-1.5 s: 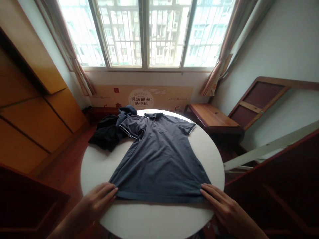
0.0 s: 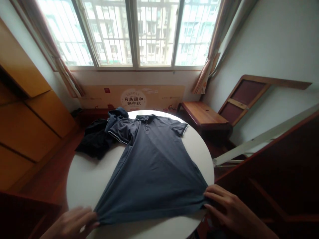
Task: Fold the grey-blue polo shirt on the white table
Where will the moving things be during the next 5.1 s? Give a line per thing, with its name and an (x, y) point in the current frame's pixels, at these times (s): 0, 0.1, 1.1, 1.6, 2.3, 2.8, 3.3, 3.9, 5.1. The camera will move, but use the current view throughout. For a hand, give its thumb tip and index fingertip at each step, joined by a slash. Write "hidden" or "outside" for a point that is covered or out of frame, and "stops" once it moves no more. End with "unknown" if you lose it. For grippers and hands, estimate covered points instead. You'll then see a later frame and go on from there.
right hand: (210, 198)/(202, 195) (206, 189)/(202, 187) (179, 127)/(182, 123) (138, 229)/(135, 205) (168, 214)/(158, 206) (214, 203)/(197, 195) (218, 213)/(200, 207) (184, 122)/(186, 124) (163, 125)/(166, 121)

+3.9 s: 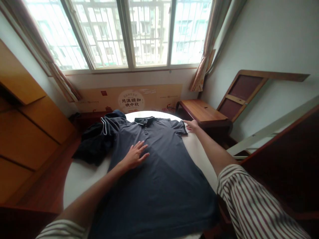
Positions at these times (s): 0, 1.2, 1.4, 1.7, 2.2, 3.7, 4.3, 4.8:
right hand: (183, 121)/(185, 123) (162, 125)/(165, 121) (161, 125)/(164, 121) (177, 124)/(182, 120) unknown

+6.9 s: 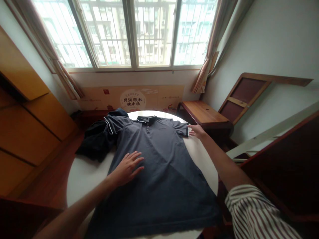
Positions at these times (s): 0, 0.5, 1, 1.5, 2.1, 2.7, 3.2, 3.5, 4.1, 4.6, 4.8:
grey-blue polo shirt: (154, 165) (154, 165) (155, 166) (155, 164) (152, 163) (153, 164) (152, 164) (152, 163) (153, 158) stops
right hand: (185, 125)/(187, 126) (178, 123)/(178, 119) (169, 121)/(172, 123) (171, 117)/(172, 117) (141, 185)/(135, 173) (141, 183)/(135, 171) unknown

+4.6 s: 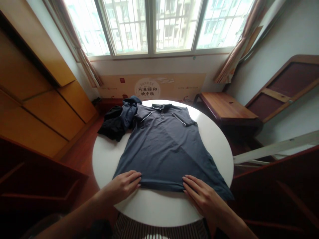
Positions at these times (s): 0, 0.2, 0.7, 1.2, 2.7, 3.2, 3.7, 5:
grey-blue polo shirt: (164, 143) (165, 143) (165, 142) (165, 143) (163, 145) (166, 152) (165, 155) (164, 147)
left hand: (138, 184)/(143, 182) (139, 182)/(145, 182) (140, 171)/(140, 176) (134, 179)/(141, 177) (95, 180)/(96, 182) (96, 191)/(105, 182) (112, 181)/(110, 185) (147, 108)/(145, 107)
right hand: (188, 191)/(181, 186) (184, 189)/(178, 186) (180, 177)/(177, 176) (198, 185)/(186, 180) (252, 200)/(230, 172) unknown

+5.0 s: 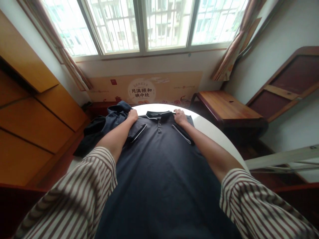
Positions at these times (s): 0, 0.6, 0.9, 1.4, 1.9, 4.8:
grey-blue polo shirt: (161, 163) (162, 164) (162, 167) (162, 173) (161, 176) hidden
left hand: (138, 115)/(137, 113) (149, 120)/(145, 116) (149, 119)/(151, 117) outside outside unknown
right hand: (175, 114)/(173, 112) (169, 122)/(172, 116) (171, 123)/(171, 118) outside outside unknown

